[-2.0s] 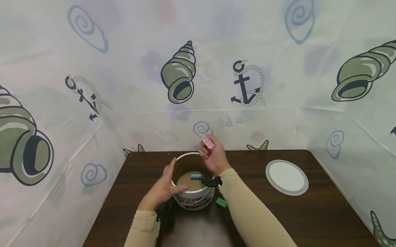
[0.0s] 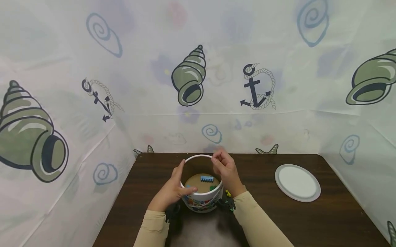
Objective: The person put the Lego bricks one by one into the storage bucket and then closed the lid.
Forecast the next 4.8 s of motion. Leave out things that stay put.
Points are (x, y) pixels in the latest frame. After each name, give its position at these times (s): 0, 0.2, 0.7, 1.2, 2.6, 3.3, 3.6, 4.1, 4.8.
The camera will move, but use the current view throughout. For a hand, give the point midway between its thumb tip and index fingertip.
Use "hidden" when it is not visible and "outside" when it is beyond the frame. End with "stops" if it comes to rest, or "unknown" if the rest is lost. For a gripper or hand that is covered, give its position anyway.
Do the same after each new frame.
small pink Lego brick: (258, 215) (258, 215) (258, 215) (258, 215) (260, 213) (268, 196) (270, 197) (269, 198) (233, 188)
right hand: (208, 159) (220, 171) (265, 190) (253, 202) (250, 211) (256, 196) (262, 191) (259, 191) (228, 178)

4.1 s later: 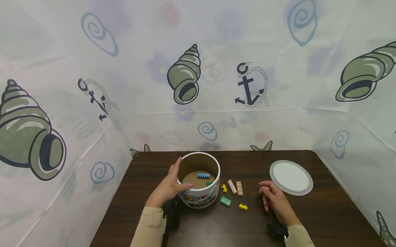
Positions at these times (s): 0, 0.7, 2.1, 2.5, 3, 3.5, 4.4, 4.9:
small pink Lego brick: (263, 192) (228, 183) (189, 167) hidden hidden hidden hidden hidden
right hand: (254, 186) (224, 174) (190, 145) (190, 146) (191, 143) (196, 157) (254, 184) (243, 188)

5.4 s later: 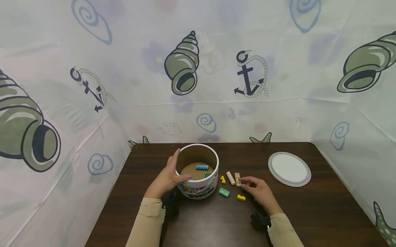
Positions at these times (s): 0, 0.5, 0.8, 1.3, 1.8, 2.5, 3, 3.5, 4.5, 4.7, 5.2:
long beige Lego brick: (238, 179) (239, 180) (240, 181) (249, 177) (257, 183) (247, 178) (236, 171) (204, 139) (196, 148) hidden hidden
right hand: (235, 182) (235, 184) (235, 186) (244, 177) (252, 179) (245, 175) (234, 163) (198, 135) (190, 136) stops

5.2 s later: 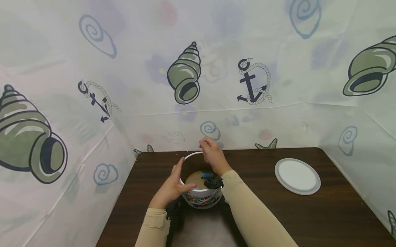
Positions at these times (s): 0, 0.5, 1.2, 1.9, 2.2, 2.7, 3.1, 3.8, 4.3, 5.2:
small yellow Lego brick: (247, 207) (247, 207) (247, 207) (247, 206) (247, 206) (252, 196) (256, 195) (256, 198) (234, 170) (200, 151)
right hand: (194, 144) (208, 150) (244, 190) (239, 204) (238, 205) (242, 196) (245, 194) (247, 188) (228, 166) (195, 149)

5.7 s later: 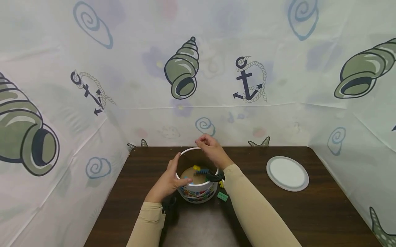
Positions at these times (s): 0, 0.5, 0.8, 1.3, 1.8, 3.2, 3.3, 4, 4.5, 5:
long beige Lego brick: (229, 182) (229, 182) (229, 182) (229, 182) (229, 182) (235, 186) (236, 186) (233, 183) (198, 146) (195, 150)
right hand: (191, 143) (193, 142) (199, 141) (229, 164) (232, 181) (232, 186) (232, 185) (230, 174) (197, 141) (192, 143)

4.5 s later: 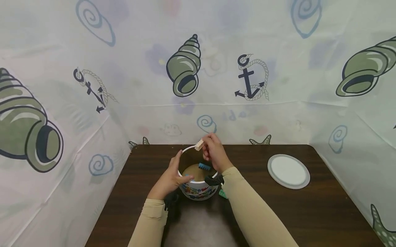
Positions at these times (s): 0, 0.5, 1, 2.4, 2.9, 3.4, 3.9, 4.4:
long beige Lego brick: (200, 144) (196, 148) (196, 148) (196, 177) stops
right hand: (199, 138) (194, 140) (193, 140) (214, 154) (232, 181) (221, 190) (217, 193) (218, 196)

